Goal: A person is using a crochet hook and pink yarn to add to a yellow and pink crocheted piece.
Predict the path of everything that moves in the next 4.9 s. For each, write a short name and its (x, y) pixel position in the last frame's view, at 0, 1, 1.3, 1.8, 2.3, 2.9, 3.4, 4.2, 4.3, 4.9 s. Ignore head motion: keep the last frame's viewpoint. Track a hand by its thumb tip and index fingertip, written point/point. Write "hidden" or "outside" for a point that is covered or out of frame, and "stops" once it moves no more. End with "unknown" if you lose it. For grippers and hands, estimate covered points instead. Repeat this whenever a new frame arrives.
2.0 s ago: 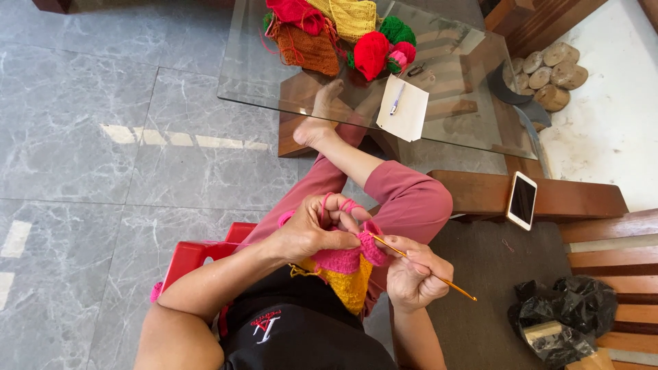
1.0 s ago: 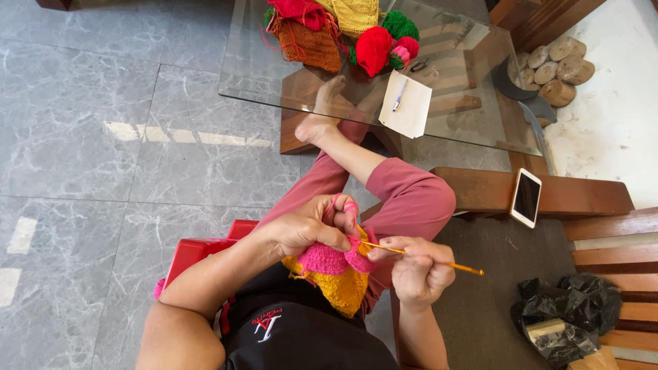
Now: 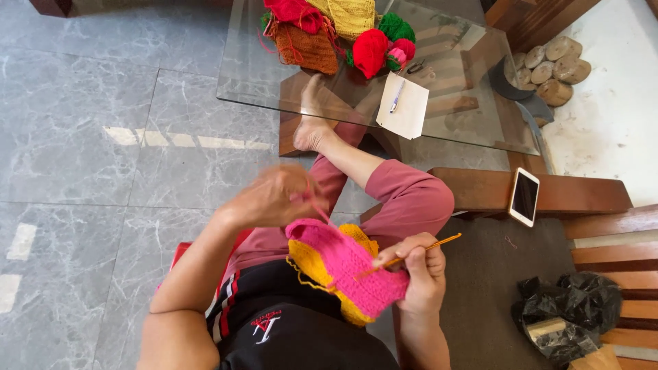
orange-gold crochet hook: (409, 255) (409, 276) (392, 265) (380, 253) (412, 243) (411, 255) (374, 266) (401, 278) (410, 269) (412, 256)
left hand: (328, 207)/(322, 208) (361, 259)/(350, 160) (361, 256)/(350, 163) (360, 240)/(334, 154) (360, 251)/(356, 165) (360, 244)/(357, 166) (358, 226)/(346, 168) (354, 239)/(367, 189) (353, 237)/(367, 190) (356, 252)/(373, 188)
right hand: (416, 251)/(402, 255) (406, 276)/(404, 264) (389, 267)/(387, 259) (371, 244)/(374, 239) (425, 243)/(413, 238) (409, 254)/(402, 248) (363, 258)/(367, 248) (406, 272)/(394, 260) (413, 262)/(409, 255) (420, 253)/(410, 249)

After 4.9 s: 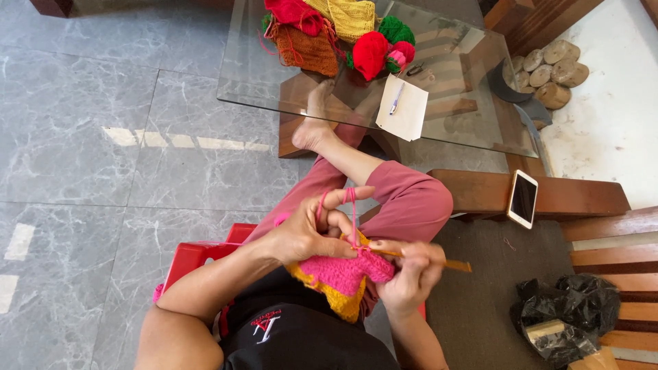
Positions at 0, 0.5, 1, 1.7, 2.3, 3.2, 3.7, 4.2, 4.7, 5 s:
orange-gold crochet hook: (411, 258) (385, 232) (396, 234) (394, 252) (398, 254) (414, 267) (408, 272) (383, 247) (400, 228) (408, 230)
pink and yellow crocheted piece: (340, 273) (343, 263) (347, 255) (346, 267) (343, 264) (335, 267) (337, 265) (341, 265) stops
left hand: (355, 254)/(372, 190) (359, 253)/(366, 181) (337, 200)/(338, 192) (364, 240)/(355, 171) (360, 244)/(369, 183) (348, 248)/(371, 210) (351, 239)/(365, 204) (363, 251)/(367, 186) (357, 246)/(366, 188) (357, 240)/(367, 189)
right hand: (419, 255)/(409, 251) (387, 228)/(374, 231) (408, 224)/(393, 232) (389, 249)/(385, 241) (399, 256)/(392, 246) (417, 273)/(405, 254) (406, 279)/(390, 255) (378, 250)/(371, 241) (420, 223)/(407, 224) (429, 227)/(416, 227)

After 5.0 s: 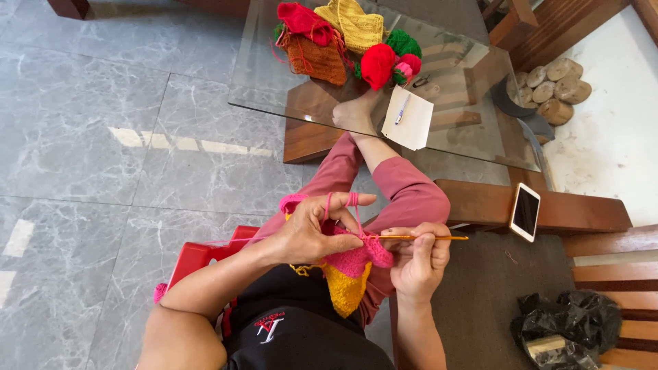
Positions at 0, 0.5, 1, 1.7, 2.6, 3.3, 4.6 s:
orange-gold crochet hook: (413, 237) (395, 271) (396, 249) (407, 245) (385, 254) (418, 252) (408, 281)
left hand: (364, 244)/(376, 195) (352, 222)/(362, 197) (369, 240)/(358, 172) (358, 232)/(361, 169) (363, 248)/(370, 181) (363, 237)/(368, 185) (353, 253)/(382, 189)
right hand: (434, 235)/(421, 234) (391, 280)/(386, 270) (396, 249)/(392, 243) (416, 251)/(409, 241) (374, 255)/(377, 250) (427, 257)/(415, 248) (404, 285)/(399, 275)

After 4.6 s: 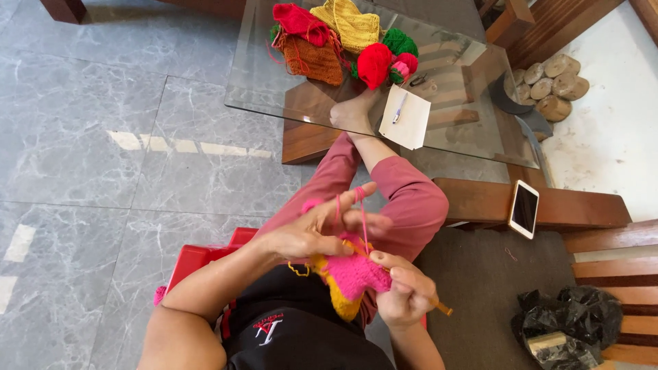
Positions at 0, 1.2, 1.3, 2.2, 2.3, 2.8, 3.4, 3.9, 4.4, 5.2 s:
orange-gold crochet hook: (406, 280) (409, 234) (410, 234) (399, 272) (378, 265) (397, 279) (380, 234) (353, 235) (395, 254) (383, 228)
pink and yellow crocheted piece: (349, 271) (354, 267) (353, 267) (349, 267) (347, 265) (336, 285) (334, 276) (326, 268) (325, 271) (333, 268)
left hand: (350, 253)/(378, 189) (363, 253)/(360, 167) (362, 251)/(362, 169) (355, 237)/(359, 177) (360, 236)/(347, 168) (350, 257)/(356, 202) (337, 246)/(324, 190) (342, 225)/(316, 179) (353, 246)/(343, 189) (357, 246)/(358, 193)
right hand: (402, 284)/(397, 275) (432, 228)/(417, 230) (433, 228)/(418, 230) (402, 260)/(377, 240) (372, 265)/(373, 251) (405, 287)/(392, 271) (387, 231)/(377, 233) (349, 238)/(352, 228) (400, 260)/(393, 246) (392, 226)/(381, 225)

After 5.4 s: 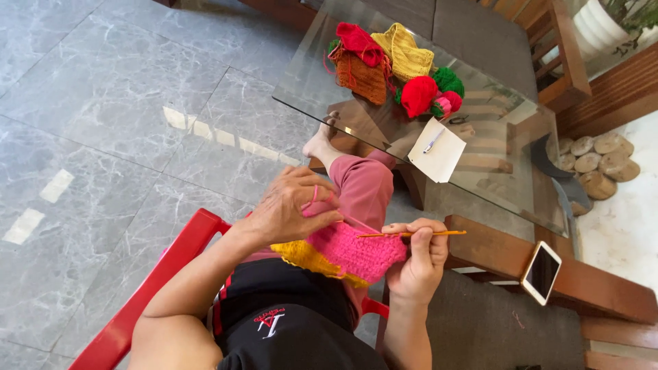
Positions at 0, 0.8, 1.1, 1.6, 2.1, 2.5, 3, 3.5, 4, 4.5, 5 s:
orange-gold crochet hook: (412, 234) (406, 246) (398, 243) (423, 262) (416, 270) (412, 240) (400, 231) (404, 257) (415, 238) (417, 248) (382, 260)
pink and yellow crocheted piece: (343, 250) (355, 257) (345, 253) (331, 252) (328, 258) (328, 257) (334, 258) (347, 255) (345, 259) (343, 259) (340, 252)
left hand: (345, 217)/(334, 209) (380, 240)/(376, 185) (371, 234)/(373, 189) (357, 233)/(372, 201) (348, 242)/(371, 213) (364, 243)/(370, 221) (343, 197)/(341, 187) (367, 242)/(354, 159) (363, 244)/(365, 173) (361, 241)/(367, 179) (362, 227)/(354, 169)
right hand: (424, 231)/(415, 230) (406, 249)/(402, 240) (395, 251)/(395, 241) (424, 262)/(417, 249) (421, 277)/(415, 268) (423, 240)/(412, 235) (413, 223)/(401, 228) (400, 258)/(400, 240) (433, 238)/(416, 237) (430, 250)/(414, 245) (373, 256)/(377, 245)

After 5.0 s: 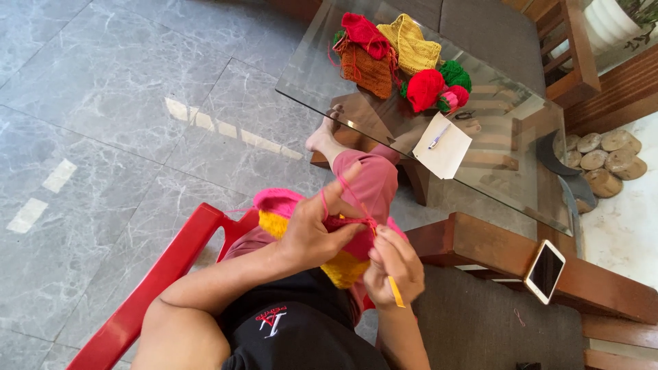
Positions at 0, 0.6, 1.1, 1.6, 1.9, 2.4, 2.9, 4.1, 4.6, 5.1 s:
orange-gold crochet hook: (385, 259) (421, 249) (422, 238) (399, 248) (418, 245) (431, 265) (407, 243) (423, 263) (419, 261) (416, 243)
pink and yellow crocheted piece: (341, 251) (333, 252) (350, 242) (349, 251) (343, 256) (329, 255) (335, 255) (324, 253) (332, 262) (333, 257)
left hand: (364, 225)/(357, 166) (360, 230)/(369, 190) (337, 201)/(328, 198) (385, 233)/(362, 155) (375, 246)/(373, 163) (365, 240)/(381, 178) (375, 246)/(378, 174) (357, 244)/(381, 198) (342, 244)/(374, 220) (370, 246)/(385, 197)
right hand: (375, 255)/(379, 243) (436, 257)/(422, 249) (445, 234)/(429, 236) (393, 248)/(398, 236) (424, 249)/(417, 242) (441, 270)/(430, 257) (416, 249)/(402, 241) (423, 265)/(414, 255) (425, 266)/(415, 256) (427, 248)/(413, 240)

